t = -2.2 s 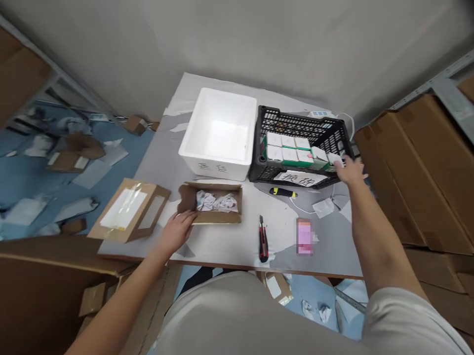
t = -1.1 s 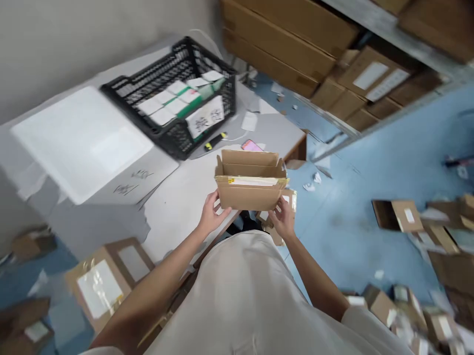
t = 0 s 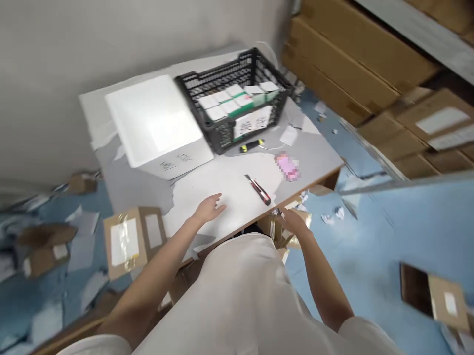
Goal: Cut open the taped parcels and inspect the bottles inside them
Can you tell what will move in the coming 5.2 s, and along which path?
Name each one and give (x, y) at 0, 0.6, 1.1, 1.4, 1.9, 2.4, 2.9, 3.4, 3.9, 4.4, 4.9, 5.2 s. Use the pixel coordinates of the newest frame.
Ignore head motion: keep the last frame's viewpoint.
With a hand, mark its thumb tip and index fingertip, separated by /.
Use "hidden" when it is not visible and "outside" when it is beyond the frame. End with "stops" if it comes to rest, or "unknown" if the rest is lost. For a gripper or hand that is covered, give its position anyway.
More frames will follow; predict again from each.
taped cardboard parcel with white labels: (133, 241) (134, 238) (173, 217) (218, 202) (220, 198) (222, 197) (222, 201) (220, 198) (219, 196) (220, 197) (220, 197) (219, 201)
left hand: (227, 206)/(224, 196) (119, 268)/(128, 269) (143, 240)/(144, 235) (195, 213)/(190, 205) (199, 219)/(202, 217) (195, 219)/(200, 215) (197, 219)/(201, 221) (193, 212)/(197, 214) (204, 219)/(195, 210) (195, 212)/(196, 206) (208, 223)/(205, 216) (192, 216)/(196, 215)
right hand: (278, 218)/(281, 209) (146, 216)/(145, 199) (194, 209)/(196, 202) (240, 208)/(243, 198) (237, 197)/(238, 194) unknown

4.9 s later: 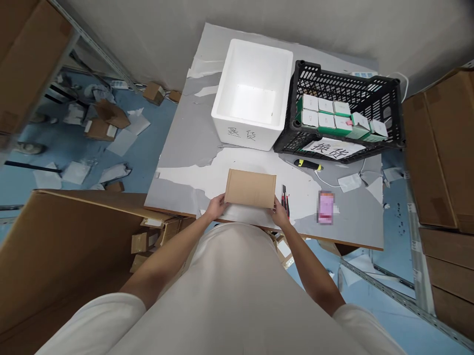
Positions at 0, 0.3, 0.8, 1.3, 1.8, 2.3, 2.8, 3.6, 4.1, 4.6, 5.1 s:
red and black utility knife: (284, 201) (284, 201) (284, 201) (284, 201) (303, 189) (269, 177) (212, 181) (181, 163) (298, 185) (333, 179) (315, 177)
left hand: (230, 204)/(231, 196) (226, 191)/(227, 191) (233, 191)/(228, 184) (234, 193)/(236, 188) (235, 197)/(241, 193) (238, 203)/(245, 196) (239, 202)/(244, 196) (238, 201)/(244, 196) (243, 203)/(245, 194) (246, 205)/(247, 174) (246, 201)/(246, 172)
right hand: (269, 211)/(272, 193) (272, 200)/(269, 199) (273, 189)/(269, 194) (312, 214)/(322, 211) (282, 210)/(288, 203) (269, 195)/(262, 181) (256, 193)/(239, 183) (285, 198)/(266, 190) (304, 210)/(303, 196) (290, 209)/(289, 197) (293, 216)/(290, 202)

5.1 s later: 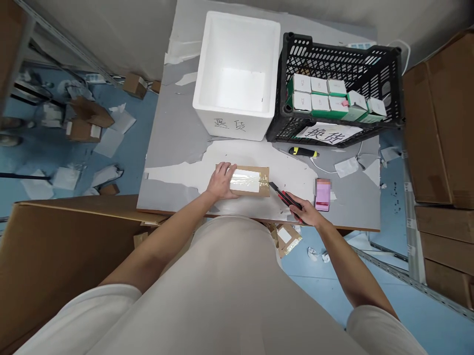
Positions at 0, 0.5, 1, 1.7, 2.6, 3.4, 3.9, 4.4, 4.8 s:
taped cardboard parcel with white labels: (245, 181) (246, 172) (242, 179) (238, 179) (239, 176) (238, 178) (237, 176) (241, 190) (241, 190)
red and black utility knife: (287, 199) (295, 201) (262, 187) (271, 195) (275, 193) (278, 209) (274, 190) (272, 189) (271, 200)
left hand: (240, 195)/(237, 166) (246, 191)/(229, 163) (231, 200)/(228, 184) (223, 169)/(221, 162) (236, 193)/(233, 163) (237, 193)/(232, 165) (227, 194)/(209, 168) (217, 184)/(220, 183) (218, 204)/(219, 193)
right hand: (289, 207)/(286, 192) (293, 206)/(291, 199) (260, 192)/(260, 190) (271, 196)/(270, 191) (273, 195)/(273, 193) (278, 214)/(278, 213) (273, 195)/(272, 192) (270, 193)/(269, 190) (269, 204)/(269, 200)

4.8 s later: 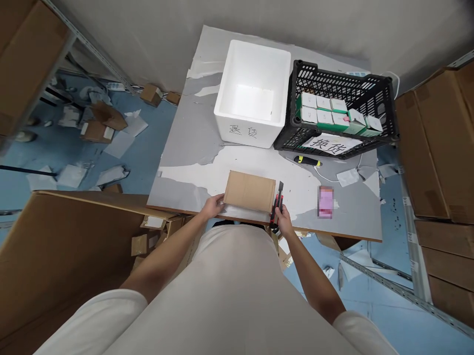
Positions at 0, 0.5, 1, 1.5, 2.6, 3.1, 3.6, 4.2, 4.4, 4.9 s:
taped cardboard parcel with white labels: (250, 192) (253, 184) (252, 181) (252, 183) (258, 183) (258, 181) (254, 173) (256, 178) (254, 178) (252, 182)
red and black utility knife: (278, 203) (283, 184) (248, 181) (258, 183) (289, 202) (290, 212) (274, 192) (270, 210) (271, 204) (284, 184)
left hand: (226, 205)/(227, 195) (232, 185)/(230, 180) (239, 195)/(247, 192) (239, 194)/(247, 192) (249, 199)/(252, 167) (249, 194)/(252, 166) (251, 189)/(239, 171) (250, 167)/(249, 152) (248, 162)/(248, 153) (238, 187)/(234, 170)
right hand: (276, 206)/(276, 203) (283, 187)/(282, 186) (253, 186)/(251, 180) (270, 190)/(265, 185) (291, 206)/(292, 194) (293, 217)/(289, 205) (276, 195)/(274, 191) (271, 208)/(270, 206) (273, 204)/(272, 203) (284, 187)/(284, 185)

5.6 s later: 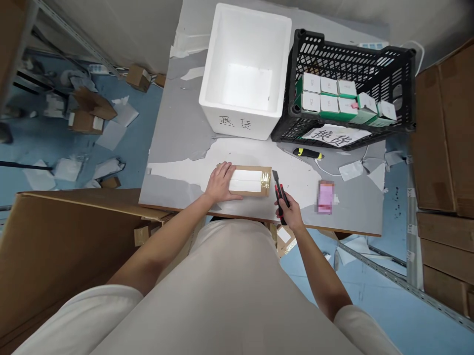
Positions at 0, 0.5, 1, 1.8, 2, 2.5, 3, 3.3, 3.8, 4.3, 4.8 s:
red and black utility knife: (281, 196) (283, 199) (283, 210) (234, 185) (238, 184) (291, 196) (279, 190) (277, 194) (275, 199) stops
left hand: (241, 198)/(236, 167) (241, 199)/(236, 168) (241, 200)/(237, 169) (231, 200)/(240, 195) (229, 201)/(239, 196) (231, 199)/(241, 193) (231, 196)/(241, 189) (230, 198)/(242, 190) (231, 196)/(241, 189) (231, 199)/(242, 192) (223, 198)/(231, 171)
right hand: (279, 199)/(278, 192) (282, 204)/(281, 194) (283, 218)/(278, 207) (249, 189)/(233, 181) (255, 188)/(238, 182) (315, 206)/(293, 192) (278, 200)/(283, 189) (279, 191)/(286, 179) (261, 180)/(254, 172) (259, 158)/(261, 160) (247, 192)/(247, 181)

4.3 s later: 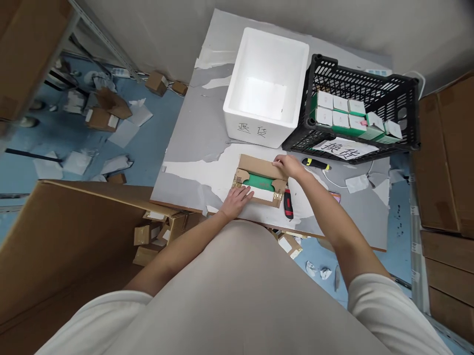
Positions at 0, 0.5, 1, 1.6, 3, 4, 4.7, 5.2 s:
taped cardboard parcel with white labels: (260, 183) (259, 182) (259, 184) (258, 185) (257, 185) (256, 172) stops
green and white product box: (260, 182) (260, 182) (260, 182) (260, 182) (253, 181) (263, 166) (259, 162) (264, 155)
left hand: (243, 201)/(254, 195) (236, 199)/(246, 174) (238, 193)/(242, 179) (240, 194)/(245, 185) (242, 202)/(239, 169) (244, 184)/(243, 153) (245, 185)/(243, 153) (246, 180)/(243, 148)
right hand: (274, 164)/(275, 165) (261, 195)/(260, 185) (263, 199)/(260, 200) (267, 198)/(263, 196) (273, 188)/(271, 180) (270, 182)/(271, 165) (260, 172)/(261, 157) (275, 177)/(280, 154)

